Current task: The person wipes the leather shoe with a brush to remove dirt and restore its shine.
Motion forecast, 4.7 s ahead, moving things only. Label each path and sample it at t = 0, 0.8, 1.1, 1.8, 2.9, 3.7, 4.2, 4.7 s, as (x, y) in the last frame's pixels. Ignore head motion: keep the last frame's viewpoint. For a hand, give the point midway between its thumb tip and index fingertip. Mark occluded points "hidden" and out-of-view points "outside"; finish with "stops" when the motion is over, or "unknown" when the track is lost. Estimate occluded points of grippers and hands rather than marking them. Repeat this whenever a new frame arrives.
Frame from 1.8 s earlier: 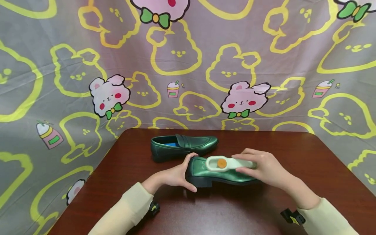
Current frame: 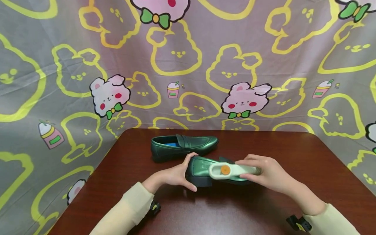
green leather loafer: (226, 177) (228, 174) (226, 168) hidden (222, 169) (222, 171) stops
pale green shoe brush with orange button: (233, 170) (242, 164) (241, 174) (249, 175) (246, 175) (249, 173) (263, 162) (253, 175)
right hand: (238, 171) (247, 167) (247, 176) (255, 178) (252, 177) (255, 175) (267, 166) (259, 178)

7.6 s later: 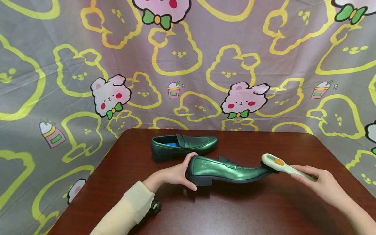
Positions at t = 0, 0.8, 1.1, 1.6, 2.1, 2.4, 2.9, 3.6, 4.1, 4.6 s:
green leather loafer: (228, 172) (228, 171) (228, 171) (228, 174) (225, 174) (225, 176) (226, 176) (229, 181) (227, 177) (227, 177)
pale green shoe brush with orange button: (286, 167) (287, 165) (288, 161) (271, 160) (265, 159) (263, 159) (264, 159) (263, 159) (258, 159) (241, 155)
right hand: (292, 171) (292, 169) (293, 165) (277, 164) (271, 164) (269, 163) (270, 163) (269, 163) (263, 163) (246, 158)

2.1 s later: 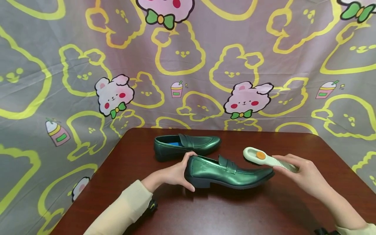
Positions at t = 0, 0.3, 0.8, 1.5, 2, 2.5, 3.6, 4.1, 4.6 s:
green leather loafer: (227, 174) (228, 176) (229, 176) (231, 181) (230, 177) (229, 177) (228, 172) (229, 170) (228, 176)
pale green shoe brush with orange button: (269, 159) (267, 159) (267, 159) (267, 160) (261, 159) (244, 155) (240, 183) (239, 179) (243, 153)
left hand: (195, 172) (196, 171) (198, 171) (197, 173) (197, 172) (196, 167) stops
right hand: (274, 164) (273, 164) (273, 163) (273, 163) (267, 163) (249, 158) (245, 181) (244, 177) (248, 157)

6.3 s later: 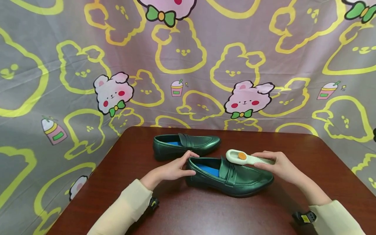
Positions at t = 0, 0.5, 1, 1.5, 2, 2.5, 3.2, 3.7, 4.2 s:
pale green shoe brush with orange button: (249, 159) (245, 154) (256, 163) (259, 177) (262, 168) (260, 172) (267, 180) (269, 163) (267, 182)
right hand: (254, 161) (250, 157) (260, 166) (262, 179) (266, 171) (264, 174) (271, 181) (273, 167) (273, 184)

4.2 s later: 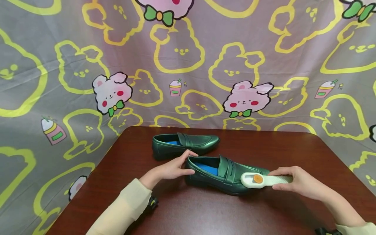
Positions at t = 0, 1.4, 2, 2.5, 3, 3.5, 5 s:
pale green shoe brush with orange button: (266, 180) (268, 180) (281, 174) (286, 165) (273, 167) (283, 159) (280, 161)
left hand: (195, 164) (195, 163) (195, 163) (195, 164) (195, 164) (196, 163) (198, 174)
right hand: (271, 182) (274, 183) (287, 177) (290, 169) (278, 169) (288, 163) (286, 165)

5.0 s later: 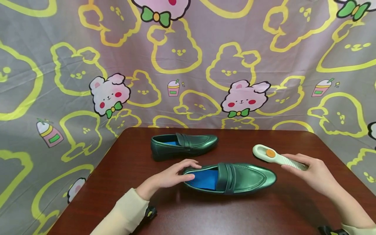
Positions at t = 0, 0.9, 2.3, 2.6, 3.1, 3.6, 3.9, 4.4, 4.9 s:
pale green shoe brush with orange button: (278, 158) (279, 158) (281, 157) (280, 157) (274, 157) (264, 155) (252, 153) (223, 158) (206, 164)
right hand: (284, 162) (284, 161) (285, 161) (284, 161) (279, 161) (268, 159) (256, 157) (228, 161) (211, 167)

